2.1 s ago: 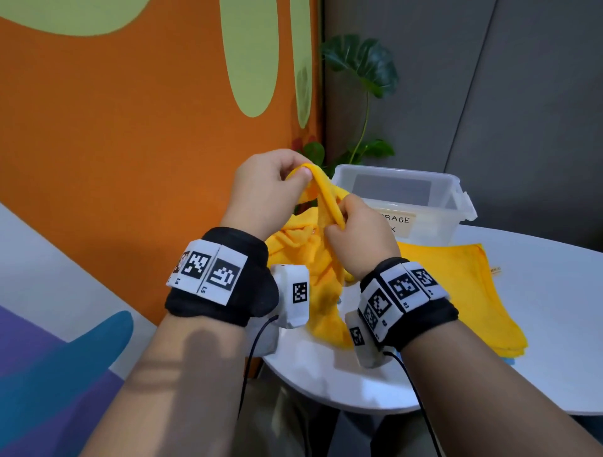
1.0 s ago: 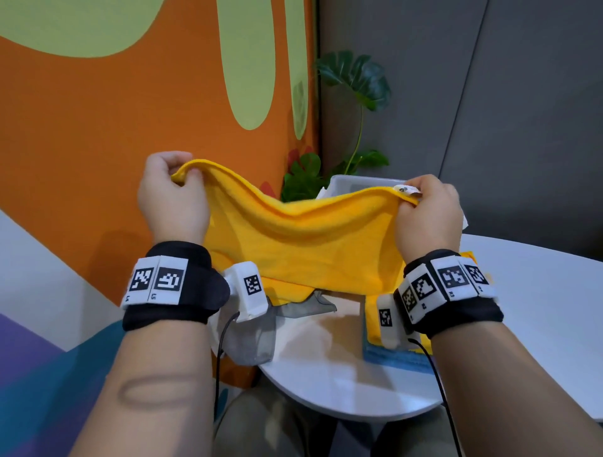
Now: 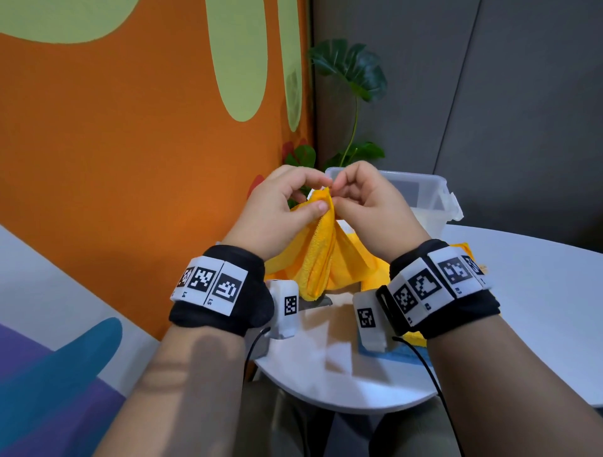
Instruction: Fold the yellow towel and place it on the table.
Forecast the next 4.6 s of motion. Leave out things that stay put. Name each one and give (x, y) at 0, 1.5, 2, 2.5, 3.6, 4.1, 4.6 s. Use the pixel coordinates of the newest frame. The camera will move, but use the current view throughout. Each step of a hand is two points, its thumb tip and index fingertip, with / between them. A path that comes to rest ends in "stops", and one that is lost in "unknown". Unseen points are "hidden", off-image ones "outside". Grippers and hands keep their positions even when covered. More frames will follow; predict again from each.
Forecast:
yellow towel: (320, 250) (311, 220) (313, 272) (322, 260) (320, 260) (310, 223) (280, 198)
left hand: (327, 203)/(333, 183) (231, 139)/(221, 136) (282, 174)/(295, 170) (306, 181)/(317, 169) (301, 182)/(308, 162) (286, 125)/(293, 119) (165, 81)/(169, 71)
right hand: (330, 201)/(331, 191) (378, 116)/(374, 111) (321, 179)/(334, 160) (324, 199)/(318, 189) (327, 204)/(322, 194) (338, 203)/(347, 212) (369, 192)/(374, 214)

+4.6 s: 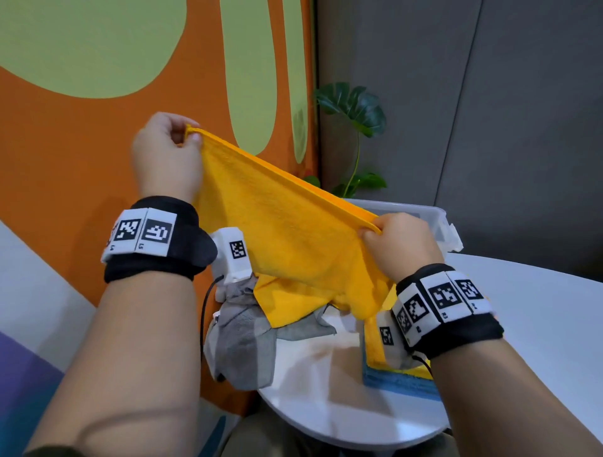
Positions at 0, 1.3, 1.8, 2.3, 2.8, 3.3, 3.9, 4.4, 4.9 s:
yellow towel: (287, 231) (288, 230) (302, 259) (322, 299) (327, 291) (346, 279) (378, 291) (396, 319) (390, 318)
left hand: (189, 129)/(193, 120) (149, 161)/(153, 154) (179, 187)/(180, 176) (302, 228)/(296, 218) (314, 233)/(324, 217) (317, 280)/(296, 234) (324, 239)/(307, 230) (353, 291)/(334, 293) (341, 296)/(348, 297)
right hand: (371, 226)/(376, 246) (417, 202)/(409, 193) (402, 203)/(401, 207) (337, 232)/(336, 246) (326, 225)/(324, 235) (361, 215)/(346, 208) (438, 238)/(428, 236) (426, 300)/(452, 323) (414, 295)/(430, 296)

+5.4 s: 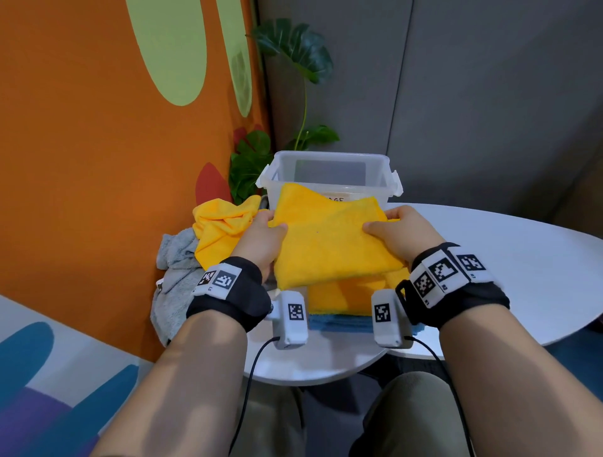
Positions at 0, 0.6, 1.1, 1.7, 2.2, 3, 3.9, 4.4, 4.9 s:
yellow towel: (330, 240) (334, 259) (361, 263) (359, 263) (315, 249) stops
yellow towel: (224, 229) (224, 229) (224, 229) (224, 229) (243, 234) (207, 223) (211, 217) (230, 217) (212, 237)
left hand: (286, 223)/(282, 214) (300, 258)/(294, 264) (326, 252)/(315, 240) (326, 273)/(311, 242) (235, 240)/(221, 210) (229, 190)/(238, 198) (190, 217)/(202, 216) (270, 283)/(266, 268) (251, 190)/(251, 156)
right hand: (365, 223)/(377, 221) (373, 253)/(381, 259) (417, 249)/(418, 247) (343, 293)/(365, 269) (288, 255)/(308, 241) (250, 219)/(259, 191) (309, 167)/(303, 165) (321, 155)/(324, 156) (256, 190)/(254, 189)

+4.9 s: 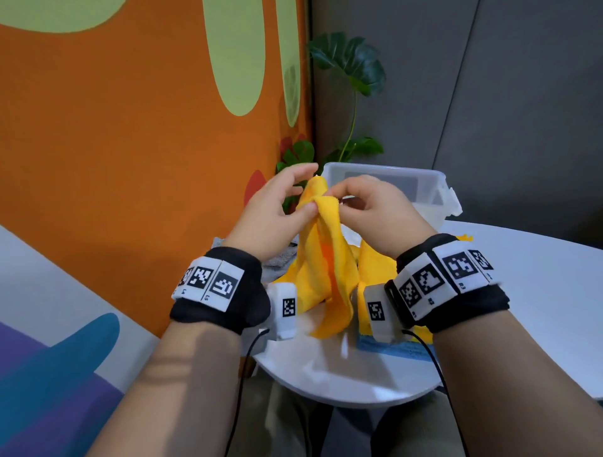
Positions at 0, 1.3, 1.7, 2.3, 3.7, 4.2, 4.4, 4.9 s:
yellow towel: (325, 259) (288, 248) (303, 255) (309, 250) (317, 249) (322, 237) (321, 243) (325, 252)
left hand: (317, 203)/(319, 169) (243, 206)/(220, 206) (306, 215)/(291, 213) (301, 206)/(304, 200) (255, 178)/(263, 180) (249, 154)/(269, 159) (256, 156)/(247, 175) (252, 173)/(270, 184)
right hand: (323, 204)/(321, 203) (344, 201)/(350, 222) (308, 223)/(322, 211) (334, 198)/(327, 195) (378, 156)/(374, 146) (407, 142)/(400, 136) (404, 147)/(402, 137) (404, 152)/(405, 143)

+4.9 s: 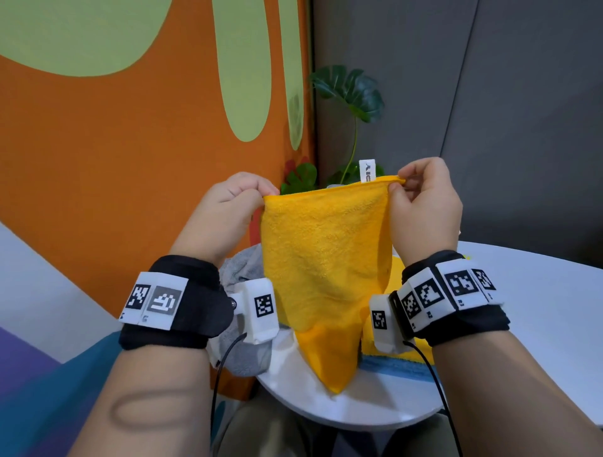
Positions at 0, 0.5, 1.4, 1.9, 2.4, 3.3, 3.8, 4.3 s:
yellow towel: (327, 273) (318, 272) (294, 248) (279, 198) (286, 203) (291, 188) (329, 217) (361, 256)
left hand: (259, 199)/(276, 209) (257, 195)/(260, 186) (281, 138)/(296, 138) (224, 33)/(238, 29) (199, 51)/(215, 49) (185, 58)/(199, 56) (210, 143)/(210, 140) (262, 184)/(266, 179)
right hand: (400, 180)/(401, 171) (364, 184)/(374, 169) (318, 232)/(322, 231) (343, 245)/(358, 258) (364, 231)/(361, 245) (387, 220)/(395, 226) (453, 194)/(446, 199) (475, 201)/(467, 200)

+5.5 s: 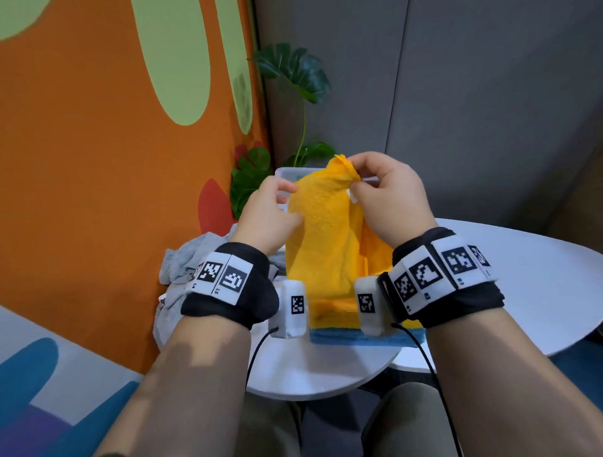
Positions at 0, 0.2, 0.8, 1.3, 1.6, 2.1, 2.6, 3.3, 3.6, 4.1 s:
yellow towel: (325, 236) (332, 222) (326, 268) (324, 267) (325, 268) (322, 271) (321, 272) (351, 241) (358, 273) (357, 269)
left hand: (302, 214)/(299, 189) (316, 230)/(292, 214) (303, 252)/(295, 251) (300, 265)/(286, 251) (302, 263)/(281, 246) (289, 272)/(287, 269) (288, 276)/(286, 273) (318, 228)/(309, 198) (318, 278)/(314, 260) (311, 269)/(307, 250)
right hand: (354, 181)/(335, 170) (366, 169)/(351, 157) (379, 209)/(385, 202) (356, 274)/(378, 283) (374, 272)/(389, 277) (362, 266)/(374, 275) (368, 262)/(367, 273) (418, 223)/(411, 216) (411, 269)/(417, 264) (411, 267)/(416, 273)

